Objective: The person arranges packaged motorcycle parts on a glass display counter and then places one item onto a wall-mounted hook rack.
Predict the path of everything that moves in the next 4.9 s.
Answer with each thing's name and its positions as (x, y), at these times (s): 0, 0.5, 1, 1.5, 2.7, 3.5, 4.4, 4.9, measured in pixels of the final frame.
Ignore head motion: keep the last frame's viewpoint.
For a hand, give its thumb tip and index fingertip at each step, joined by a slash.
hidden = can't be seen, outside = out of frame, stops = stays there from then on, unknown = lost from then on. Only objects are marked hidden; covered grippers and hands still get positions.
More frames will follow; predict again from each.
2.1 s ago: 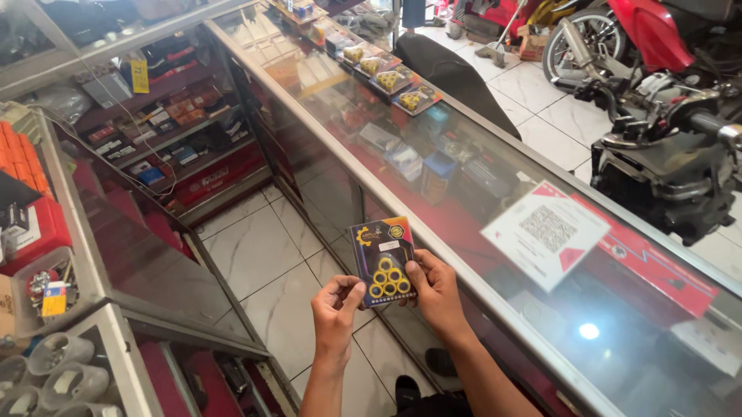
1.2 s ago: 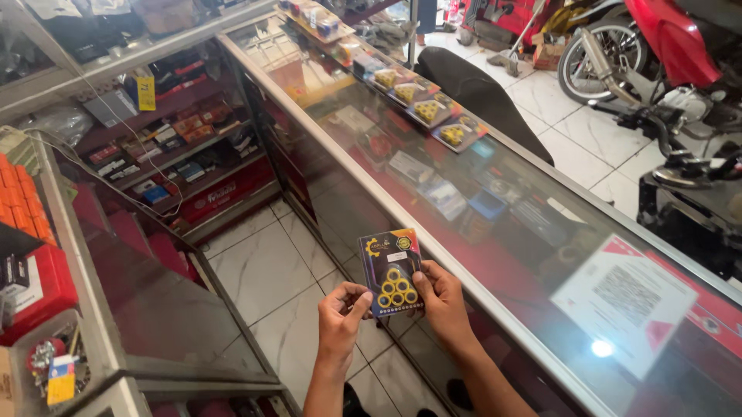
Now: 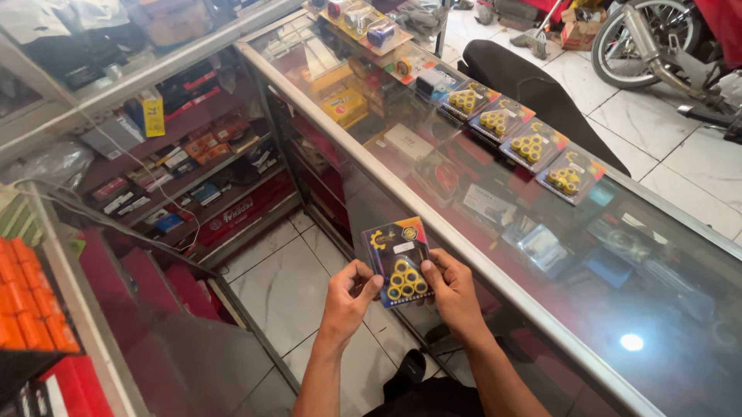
stack of yellow roller weight blister packs: (400, 262) (395, 210) (390, 176) (408, 139) (489, 179) (525, 213) (540, 221) (563, 201)
left hand: (381, 277)/(373, 287) (376, 213)/(385, 215) (369, 172)/(381, 174) (382, 128)/(376, 145) (470, 161)/(461, 166) (515, 196)/(516, 188) (553, 197)/(547, 200) (539, 189)/(533, 189)
right hand: (423, 262)/(412, 263) (413, 202)/(404, 203) (407, 169)/(399, 169) (421, 136)/(415, 138) (496, 185)/(509, 179) (542, 226)/(555, 223) (560, 238)/(578, 218) (576, 217)/(586, 207)

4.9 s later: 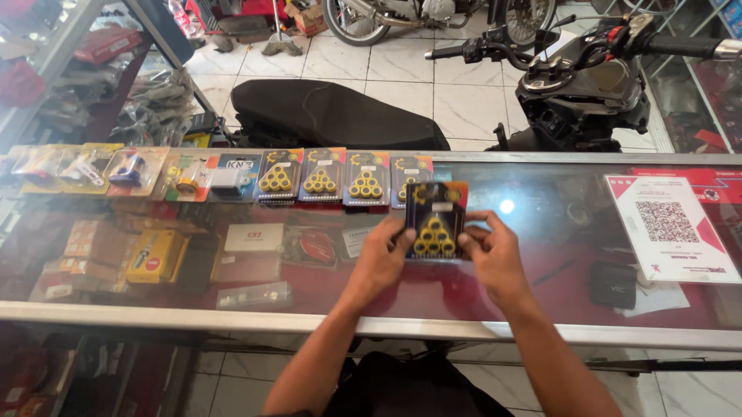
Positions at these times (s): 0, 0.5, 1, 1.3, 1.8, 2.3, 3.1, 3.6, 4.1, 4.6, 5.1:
stack of yellow roller weight blister packs: (436, 220) (422, 156) (422, 171) (421, 174) (425, 173) (423, 172) (423, 185) (423, 185) (423, 185) (423, 185) hidden
left hand: (413, 232)/(407, 231) (388, 170)/(386, 156) (414, 201)/(410, 178) (412, 205)/(418, 176) (406, 202)/(420, 173) (414, 203)/(416, 169) (434, 224)/(437, 189) (460, 262)/(471, 232) outside/(647, 402) outside outside
right hand: (460, 236)/(459, 220) (448, 165)/(445, 156) (441, 175)/(440, 172) (441, 177)/(441, 174) (442, 179)/(446, 170) (440, 178)/(445, 167) (457, 208)/(462, 189) (501, 298)/(510, 273) outside outside outside

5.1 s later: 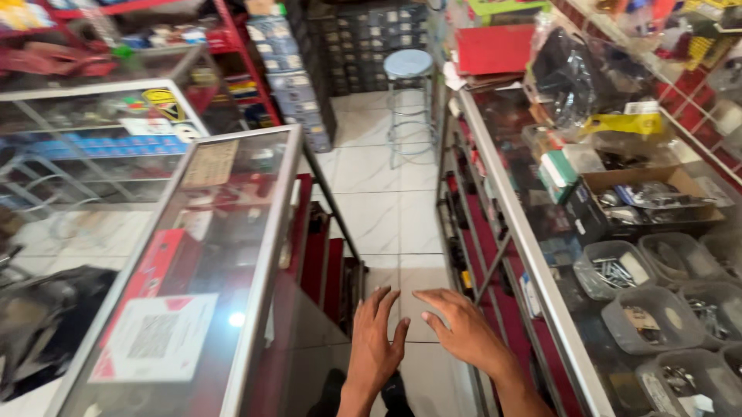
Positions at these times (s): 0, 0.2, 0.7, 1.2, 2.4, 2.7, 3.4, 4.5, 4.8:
left hand: (404, 323)/(394, 293) (408, 281)/(401, 253) (420, 200)/(417, 176) (439, 156)/(437, 137) (468, 94)/(470, 75) (460, 52)/(462, 32) (437, 22)/(438, 5) outside outside
right hand: (423, 314)/(416, 293) (426, 280)/(422, 259) (434, 198)/(433, 178) (451, 147)/(448, 132) (477, 84)/(480, 70) (469, 49)/(474, 35) (444, 3)/outside outside outside

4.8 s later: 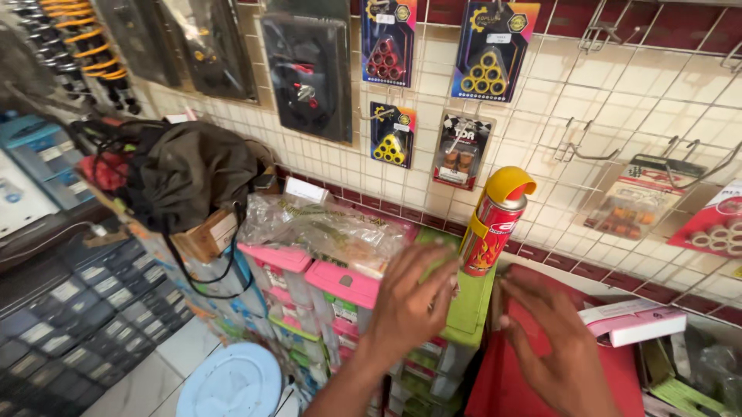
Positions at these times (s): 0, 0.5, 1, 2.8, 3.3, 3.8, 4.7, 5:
stack of yellow roller weight blister packs: (492, 51) (492, 51) (545, 24) (523, 27) (526, 30) (505, 59) (304, 376) outside
left hand: (450, 280)/(457, 261) (560, 51)/(542, 24) outside unknown
right hand: (504, 325)/(507, 284) (553, 135)/(565, 94) (540, 54)/(591, 11) (541, 43)/(556, 13) (544, 46)/(557, 18) (522, 81)/(537, 49) (317, 408)/(317, 376) outside

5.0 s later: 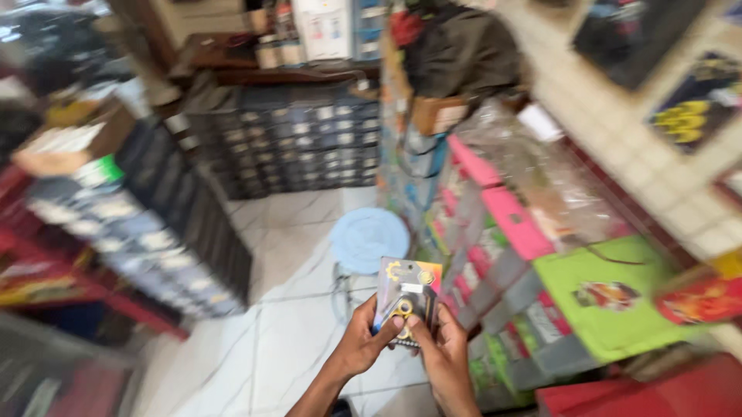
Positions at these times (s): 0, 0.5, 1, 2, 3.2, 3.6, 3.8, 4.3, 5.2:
stack of yellow roller weight blister packs: (407, 301) (297, 340) outside outside hidden hidden hidden hidden hidden
left hand: (401, 318)/(404, 302) (296, 361)/(299, 340) outside outside unknown
right hand: (412, 316)/(412, 302) (305, 351)/(304, 335) outside outside unknown

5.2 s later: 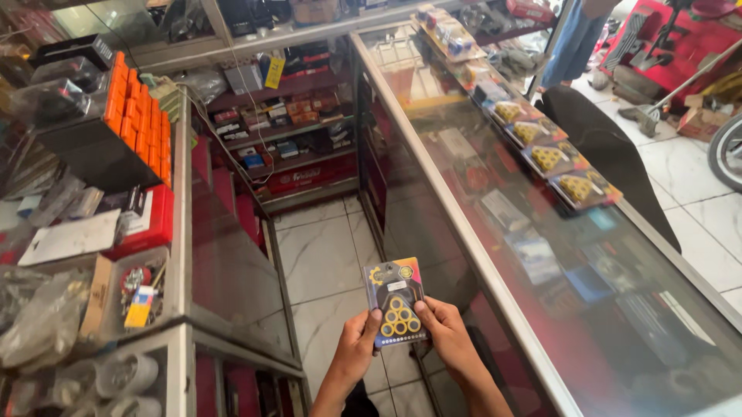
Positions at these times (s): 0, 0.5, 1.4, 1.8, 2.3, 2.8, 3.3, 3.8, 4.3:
stack of yellow roller weight blister packs: (397, 302) (344, 216) (337, 150) (375, 120) (424, 108) (457, 113) (453, 121) (460, 123) (471, 135)
left hand: (377, 309)/(389, 327) (326, 219)/(339, 239) (322, 147)/(331, 168) (361, 114)/(366, 135) (411, 98)/(408, 117) (435, 98)/(439, 103) (453, 96)/(456, 107) (468, 111)/(470, 119) (477, 122)/(481, 127)
right hand: (417, 301)/(411, 320) (359, 214)/(353, 231) (348, 151)/(344, 163) (386, 121)/(380, 133) (433, 114)/(426, 119) (455, 128)/(455, 128) (455, 138)/(461, 138) (469, 122)/(470, 122) (482, 135)/(479, 134)

